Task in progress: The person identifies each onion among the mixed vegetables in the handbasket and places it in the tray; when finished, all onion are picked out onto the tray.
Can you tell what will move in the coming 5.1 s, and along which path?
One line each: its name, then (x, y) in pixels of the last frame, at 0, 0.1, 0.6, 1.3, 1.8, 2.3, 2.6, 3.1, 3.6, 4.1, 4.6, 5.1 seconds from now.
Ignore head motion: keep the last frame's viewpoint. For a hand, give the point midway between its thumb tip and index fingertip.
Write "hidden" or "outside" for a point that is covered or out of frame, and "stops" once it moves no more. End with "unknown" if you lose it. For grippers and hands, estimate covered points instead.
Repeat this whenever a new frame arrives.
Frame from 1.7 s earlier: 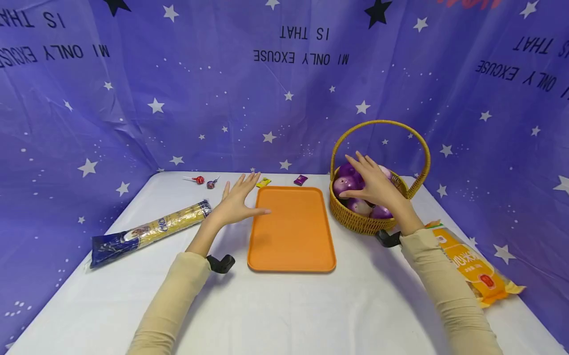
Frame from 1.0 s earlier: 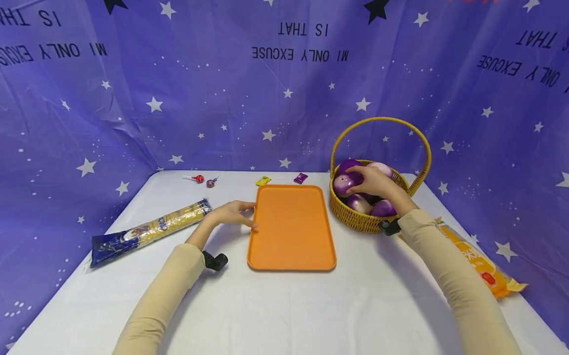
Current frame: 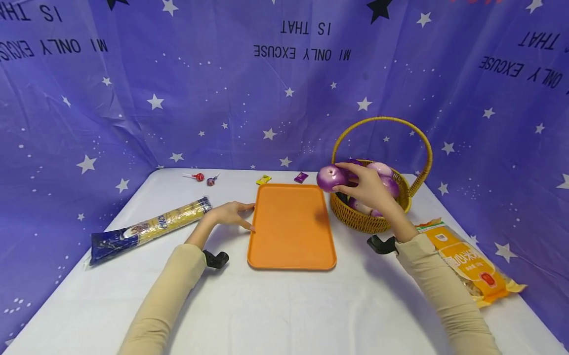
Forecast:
small purple and cream onion: (331, 178) (322, 182) (283, 191) (271, 188) stops
dark purple onion with stem: (353, 163) (353, 163) (353, 163) (353, 163) (353, 163) (353, 163) (353, 163) (352, 170) (350, 170) (350, 168) (346, 170) (310, 190)
right hand: (334, 178) (325, 181) (283, 190) (271, 183) (275, 181) (305, 180) (330, 179) (348, 169) (348, 166) (349, 164) (346, 167) (309, 186)

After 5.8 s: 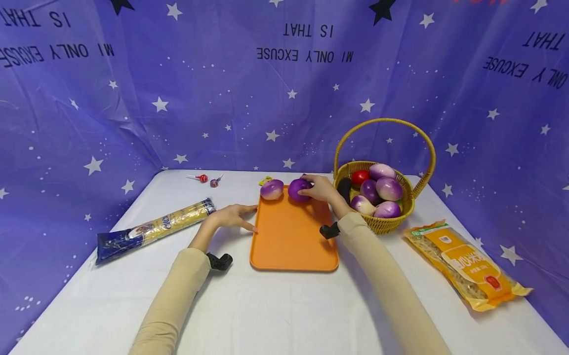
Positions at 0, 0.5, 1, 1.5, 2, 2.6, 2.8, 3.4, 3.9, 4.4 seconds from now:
cream-bottomed onion: (389, 189) (389, 189) (389, 189) (388, 189) (387, 188) (386, 188) (386, 188) (373, 188) (379, 188) (380, 188)
right hand: (298, 184) (296, 184) (307, 182) (352, 174) (384, 175) (385, 184) (387, 183) (380, 172) (375, 177) (381, 186)

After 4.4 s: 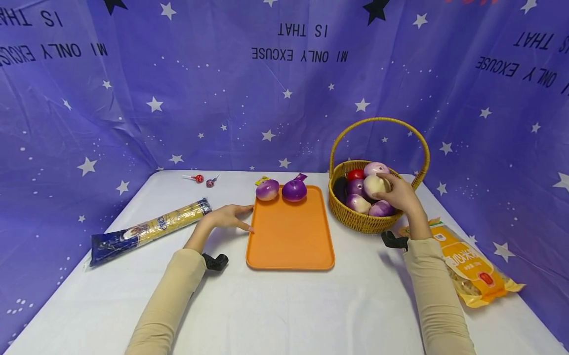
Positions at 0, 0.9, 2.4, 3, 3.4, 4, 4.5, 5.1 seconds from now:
cream-bottomed onion: (375, 186) (347, 177) (277, 206) (281, 207) stops
right hand: (376, 184) (347, 178) (276, 203) (329, 185) (362, 173) (374, 169) (374, 170) (368, 165)

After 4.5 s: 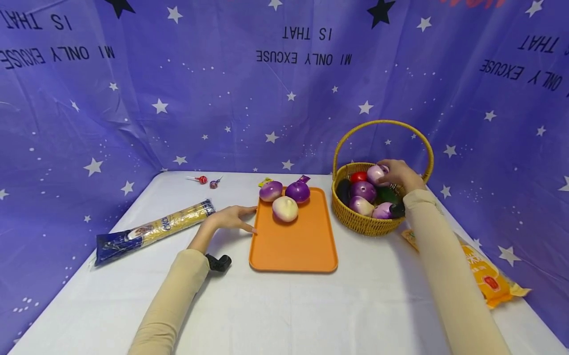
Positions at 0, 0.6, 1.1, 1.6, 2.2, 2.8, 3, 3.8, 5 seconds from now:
pale pink onion: (378, 175) (372, 169) (353, 174) (322, 187) (309, 206) stops
right hand: (377, 173) (371, 167) (352, 172) (319, 187) (305, 205) (307, 203) (309, 201) (345, 192) (357, 193)

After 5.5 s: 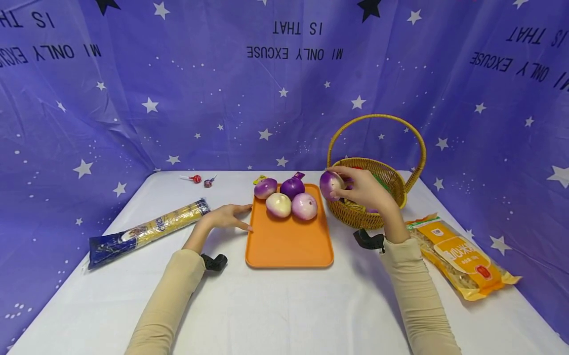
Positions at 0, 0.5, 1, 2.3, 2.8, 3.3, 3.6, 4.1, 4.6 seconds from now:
large purple and white onion: (333, 185) (292, 213) (279, 229) (280, 225) stops
right hand: (329, 183) (289, 209) (275, 225) (306, 200) (346, 183) (352, 180) stops

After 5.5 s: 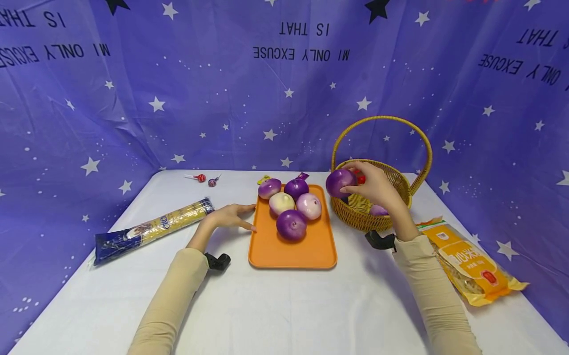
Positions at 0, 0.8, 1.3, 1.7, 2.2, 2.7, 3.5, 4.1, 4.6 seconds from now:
round deep purple onion: (341, 184) (316, 219) stops
light purple onion: (379, 210) (379, 210) (379, 210) (379, 210) (379, 210) (379, 210) (381, 207) (373, 188) (346, 207)
right hand: (341, 180) (314, 217) (309, 214) (316, 209) (346, 199) (367, 202) (379, 209) (372, 191) (345, 208)

